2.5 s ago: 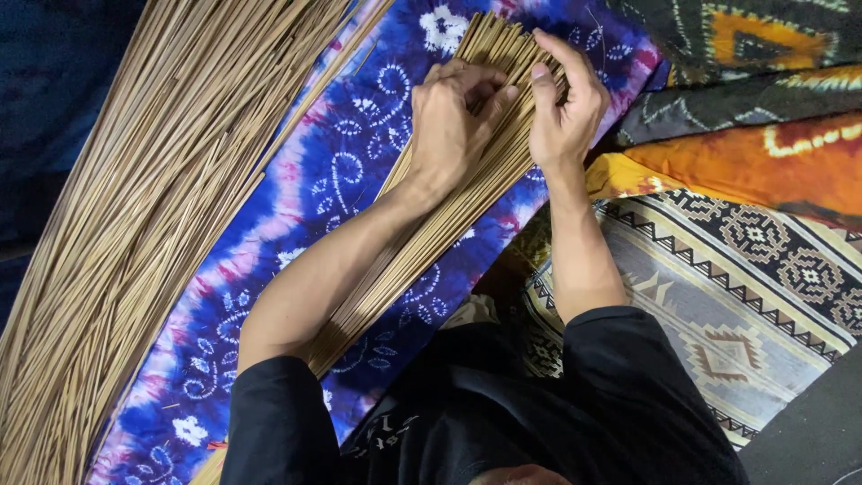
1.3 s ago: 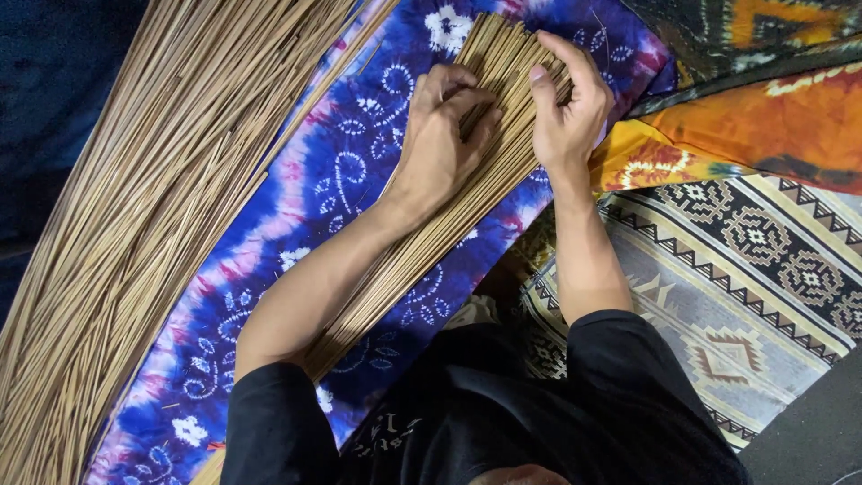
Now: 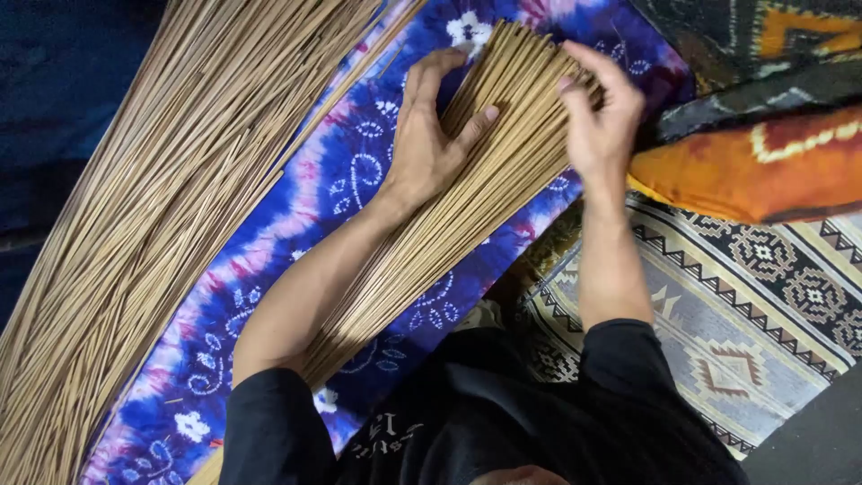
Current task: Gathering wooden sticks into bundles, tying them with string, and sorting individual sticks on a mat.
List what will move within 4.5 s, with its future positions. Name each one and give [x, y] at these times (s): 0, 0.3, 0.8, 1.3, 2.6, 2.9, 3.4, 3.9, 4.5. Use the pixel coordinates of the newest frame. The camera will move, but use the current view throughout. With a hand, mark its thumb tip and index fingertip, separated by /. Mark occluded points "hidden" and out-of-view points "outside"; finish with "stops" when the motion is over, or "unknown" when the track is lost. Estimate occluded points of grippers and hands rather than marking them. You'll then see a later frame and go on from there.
bundle of sticks tied with red string: [384, 280] [382, 291] [373, 302] [361, 335] [266, 376] [265, 373] [272, 383] [268, 381] [259, 398]
left hand: [497, 109]/[464, 56] [489, 128]/[470, 98] [472, 156]/[459, 102] [381, 293]/[370, 252] [264, 403]/[235, 410] [253, 403]/[239, 412] [258, 415]/[240, 425] [260, 419]/[242, 427] [253, 403]/[240, 409]
right hand: [572, 76]/[573, 42] [531, 69]/[544, 30] [555, 56]/[552, 24] [530, 59]/[536, 32] [275, 402]/[243, 387] [280, 394]/[249, 388] [284, 398]/[259, 389] [285, 394]/[261, 386] [270, 436]/[276, 416]

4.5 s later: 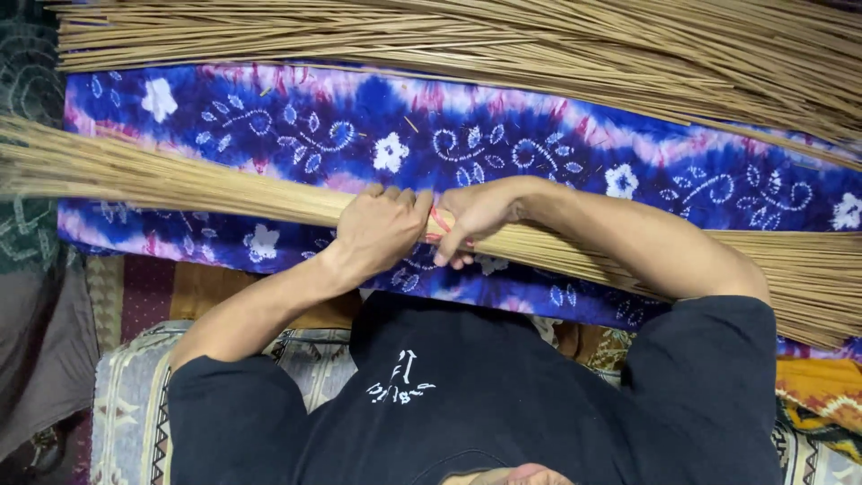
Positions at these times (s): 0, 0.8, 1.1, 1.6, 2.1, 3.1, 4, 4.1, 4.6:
bundle of sticks tied with red string: [451, 229] [448, 247] [445, 242] [447, 247] [454, 258] [450, 253] [465, 238] [467, 238] [468, 246]
left hand: [420, 215]/[411, 205] [403, 229]/[393, 231] [399, 227]/[398, 224] [422, 276]/[424, 252] [420, 274]/[415, 262] [426, 283]/[424, 259] [393, 247]/[405, 229] [387, 251]/[400, 234] [392, 255]/[407, 234]
right hand: [439, 264]/[447, 256] [465, 281]/[476, 271] [462, 271]/[468, 261] [461, 282]/[468, 259] [471, 290]/[472, 258] [451, 272]/[452, 256] [518, 272]/[501, 218] [525, 277]/[515, 227] [533, 278]/[523, 239]

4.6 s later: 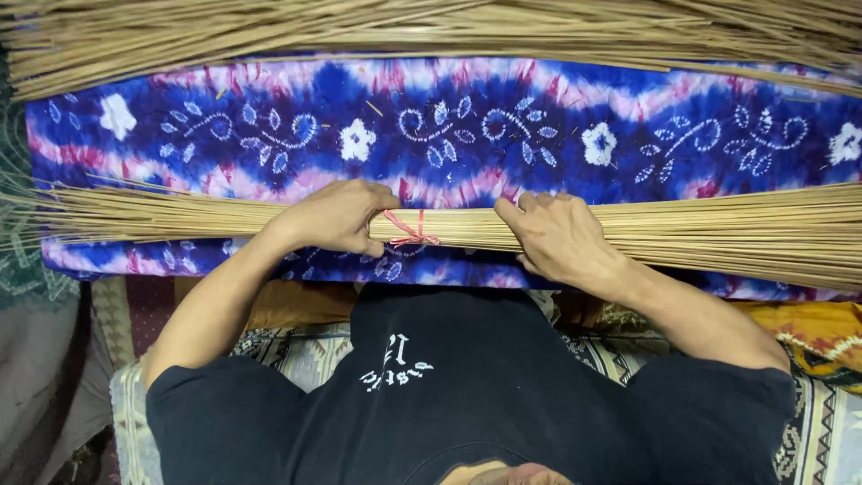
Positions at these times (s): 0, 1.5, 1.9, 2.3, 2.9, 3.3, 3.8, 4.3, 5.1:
bundle of sticks tied with red string: [451, 228] [473, 216] [473, 216] [500, 221] [520, 206] [548, 162] [553, 189] [629, 157] outside
left hand: [373, 247]/[387, 222] [440, 29]/[434, 7] [434, 42]/[429, 18] [446, 244]/[458, 198] [466, 204]/[477, 183] [539, 270]/[530, 213] [620, 231]/[636, 186] [705, 266]/[729, 210] [707, 334]/[772, 292]
right hand: [527, 252]/[512, 213] [609, 23]/[608, 14] [558, 81]/[571, 65] [540, 257]/[537, 190] [577, 239]/[594, 187] [661, 198]/[677, 178] [665, 239]/[681, 199] [663, 243]/[716, 220] [760, 286]/outside

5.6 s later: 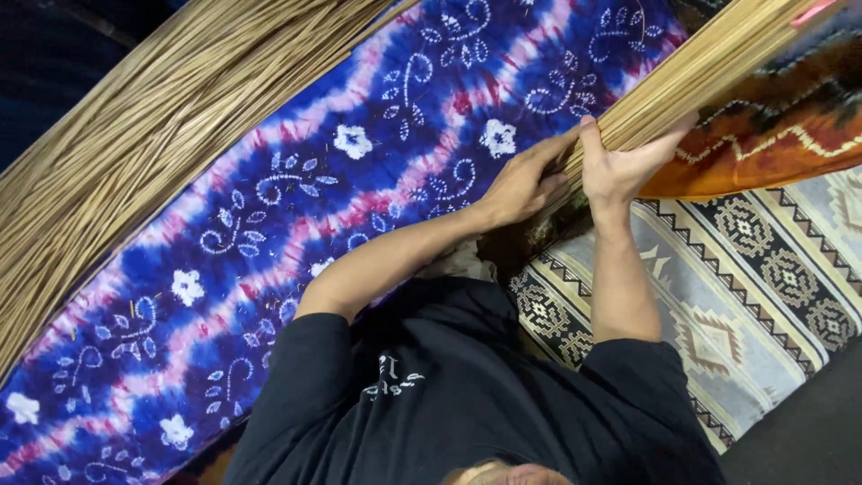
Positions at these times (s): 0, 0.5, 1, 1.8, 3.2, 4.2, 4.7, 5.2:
bundle of sticks tied with red string: [687, 78] [706, 71] [695, 74] [654, 103] [639, 151] [614, 160] [618, 160] [604, 165]
left hand: [565, 181]/[579, 130] [580, 199]/[592, 129] [581, 211]/[594, 139] [565, 203]/[591, 141] [567, 197]/[601, 137] [594, 196]/[613, 136] [601, 191]/[623, 127] [611, 184]/[615, 109]
right hand: [590, 122]/[670, 97] [608, 119]/[691, 97] [605, 121]/[674, 107] [597, 125]/[650, 114] [611, 128]/[679, 129] [571, 203]/[574, 193] [557, 206]/[554, 200] [505, 249]/[502, 248]

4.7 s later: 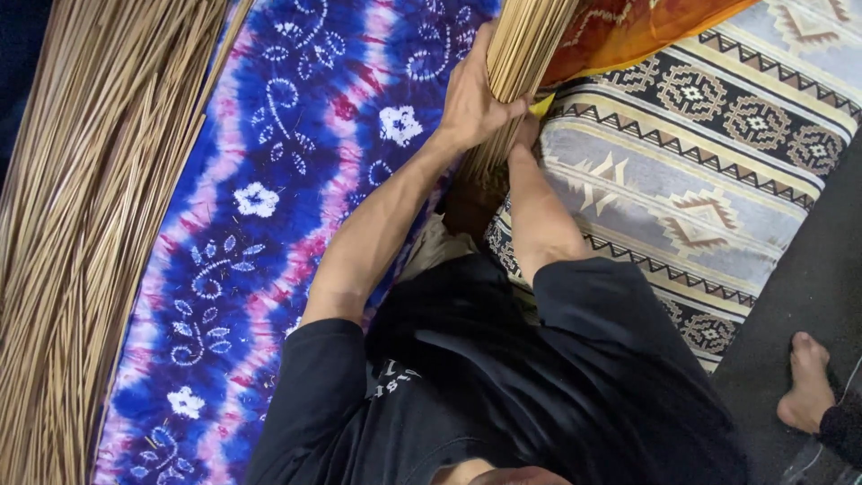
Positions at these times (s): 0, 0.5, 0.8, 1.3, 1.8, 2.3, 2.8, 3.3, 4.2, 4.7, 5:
bundle of sticks tied with red string: [523, 61] [513, 71] [507, 79] [509, 80] [517, 64] [520, 53] [525, 40] [558, 15] [558, 20] outside outside
tangle of green string: hidden [470, 181] [460, 199] [453, 185] [453, 201] [460, 199] stops
left hand: [524, 100]/[510, 21] [533, 86]/[496, 1] [537, 83]/[496, 13] [532, 86]/[500, 25] [525, 87]/[496, 6] [535, 88]/[508, 19] [550, 93]/[516, 20] [533, 105]/[511, 21] [523, 116]/[517, 28] [440, 160]/[414, 102] [256, 259]/[206, 232]
right hand: [501, 123]/[497, 117] [476, 184]/[474, 184] [462, 216]/[465, 220] [444, 182]/[443, 159] [471, 216]/[471, 211] [478, 116]/[558, 51] [482, 87]/[551, 36] [529, 74]/[556, 40] [521, 79]/[582, 47] [420, 131]/[463, 81] [226, 244]/[182, 238]

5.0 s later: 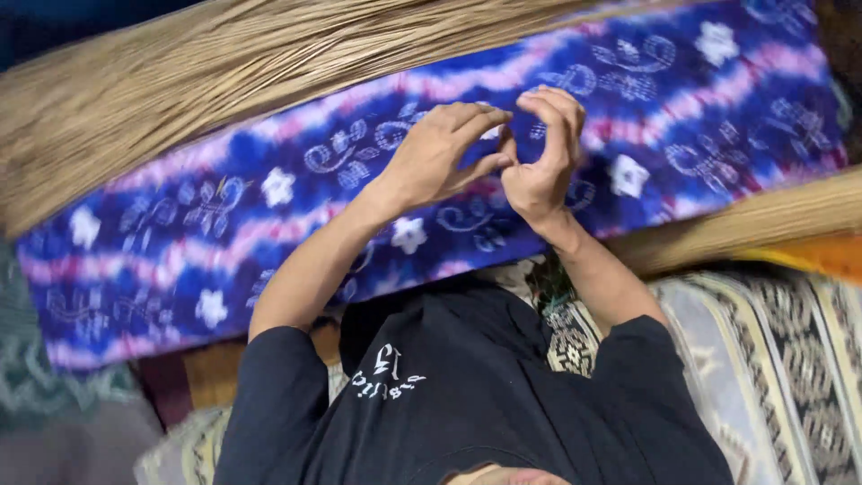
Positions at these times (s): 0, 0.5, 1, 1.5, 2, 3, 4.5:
single thin wooden stick: hidden hidden hidden hidden hidden [229, 23] [288, 121]
left hand: [508, 162]/[504, 115] [205, 137]/[190, 121] [183, 112]/[167, 108] [131, 123]/[130, 108] [146, 121]/[138, 99] [143, 148]/[113, 116] [211, 149]/[211, 146]
right hand: [508, 134]/[520, 103] [298, 92]/[281, 75] [283, 34]/[279, 31] outside outside outside [393, 74]/[392, 78]

